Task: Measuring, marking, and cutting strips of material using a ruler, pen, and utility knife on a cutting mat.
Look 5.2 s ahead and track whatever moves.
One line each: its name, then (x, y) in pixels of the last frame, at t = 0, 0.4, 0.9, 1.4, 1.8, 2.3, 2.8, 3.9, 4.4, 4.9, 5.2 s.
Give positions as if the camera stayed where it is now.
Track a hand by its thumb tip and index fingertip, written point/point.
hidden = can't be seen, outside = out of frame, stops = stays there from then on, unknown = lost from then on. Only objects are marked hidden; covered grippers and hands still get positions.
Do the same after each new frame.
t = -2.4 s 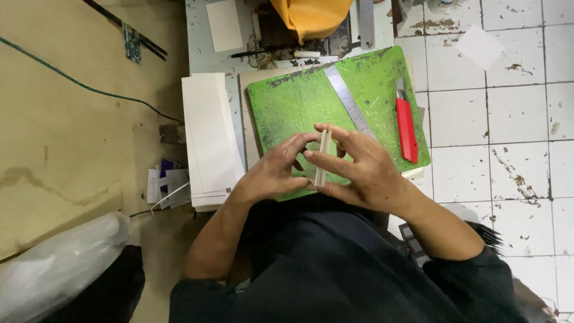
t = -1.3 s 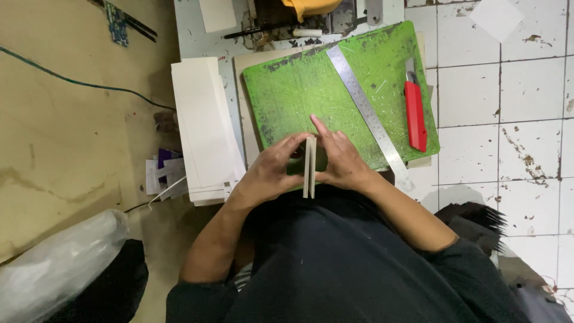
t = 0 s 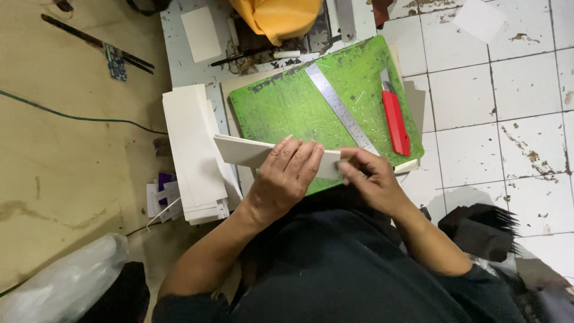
rubber-banded stack of white paper strips: (278, 156) (270, 149) (281, 145) (261, 153) (254, 157) (256, 160) (259, 156) (267, 157) (269, 156) stops
steel ruler: (348, 122) (348, 122) (348, 122) (348, 122) (352, 124) (353, 129) (334, 166) (347, 157) (358, 153) (353, 165) (344, 168)
left hand: (312, 159)/(323, 146) (303, 150)/(304, 138) (316, 147)/(287, 142) (306, 153)/(314, 153) (285, 168)/(289, 129) (285, 170)/(273, 123) (289, 165)/(273, 121) (300, 164)/(290, 118) (301, 164)/(296, 116) stops
right hand: (340, 166)/(332, 154) (331, 173)/(339, 144) (372, 152)/(367, 157) (324, 162)/(319, 150) (359, 147)/(371, 132) (363, 153)/(373, 142) (346, 206)/(343, 177) (350, 197)/(351, 168) (358, 192)/(362, 165) (354, 199)/(354, 173) (349, 202)/(350, 177)

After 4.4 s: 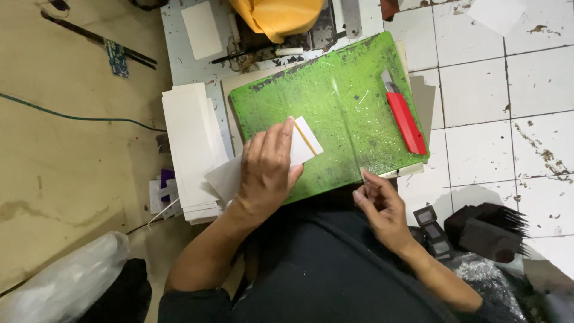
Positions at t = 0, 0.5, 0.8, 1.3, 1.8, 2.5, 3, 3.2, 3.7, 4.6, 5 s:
rubber-banded stack of white paper strips: (264, 159) (266, 158) (266, 158) (264, 160) (265, 157) (264, 148) (304, 129) (303, 127) (293, 137) (296, 142) (286, 148)
steel ruler: (355, 157) (350, 169) (340, 172) (339, 168) (338, 168) (362, 153) (361, 155) (362, 156) (384, 143) (313, 176) (353, 131)
left hand: (297, 167)/(291, 119) (299, 166)/(292, 117) (300, 166)/(292, 118) (297, 167)/(291, 119) (300, 164)/(293, 117) (301, 160)/(311, 137) (270, 163)/(264, 142) (323, 170)/(279, 136) (292, 171)/(277, 136) (271, 158)/(265, 151) (269, 161)/(268, 155)
right hand: (354, 196)/(359, 169) (350, 203)/(351, 177) (345, 207)/(346, 181) (348, 206)/(349, 183) (346, 205)/(347, 184) (367, 192)/(373, 170) (363, 194)/(379, 167) (365, 206)/(385, 176) (387, 202)/(403, 180) (345, 223)/(348, 202) (375, 203)/(367, 185)

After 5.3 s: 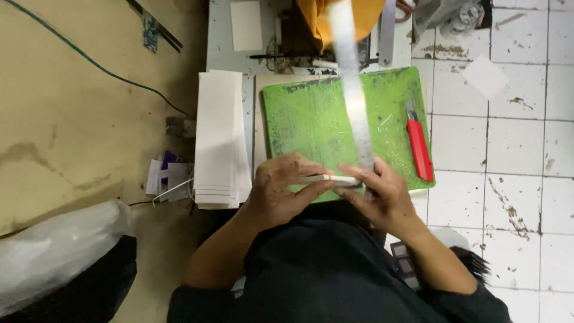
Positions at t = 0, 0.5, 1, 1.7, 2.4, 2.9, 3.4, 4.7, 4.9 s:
rubber-banded stack of white paper strips: (325, 180) (315, 177) (296, 185) (297, 191) (300, 188) (295, 190) (319, 157) (322, 145) (322, 145)
steel ruler: (356, 108) (373, 142) (367, 187) (358, 194) (360, 193) (373, 180) (384, 160) (377, 150) (365, 160)
left hand: (336, 178)/(329, 170) (329, 169)/(327, 161) (312, 176)/(313, 174) (316, 182)/(309, 181) (320, 181)/(316, 177) (315, 181)/(314, 176) (320, 131)/(312, 125) (321, 170)/(311, 141) (326, 164)/(315, 135)
right hand: (342, 192)/(340, 169) (380, 203)/(389, 161) (401, 234)/(387, 204) (388, 234)/(377, 204) (395, 231)/(382, 204) (391, 222)/(384, 196) (379, 202)/(378, 184) (376, 195)/(391, 174) (366, 202)/(380, 180)

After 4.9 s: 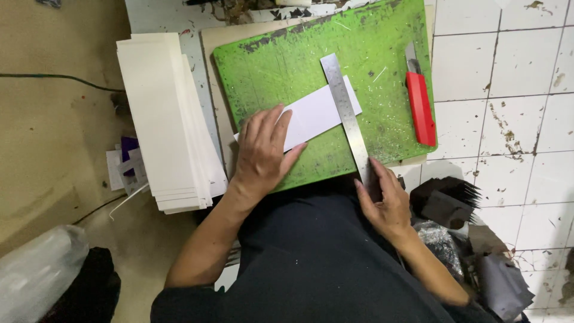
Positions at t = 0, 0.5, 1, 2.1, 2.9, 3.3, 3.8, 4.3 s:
steel ruler: (353, 133) (355, 131) (343, 131) (300, 135) stops
left hand: (306, 145)/(287, 112) (311, 147)/(293, 126) (306, 143)/(296, 127) (297, 144)/(288, 118) stops
right hand: (357, 182)/(372, 156) (356, 192)/(373, 164) (353, 191)/(364, 169) (322, 186)/(323, 164) stops

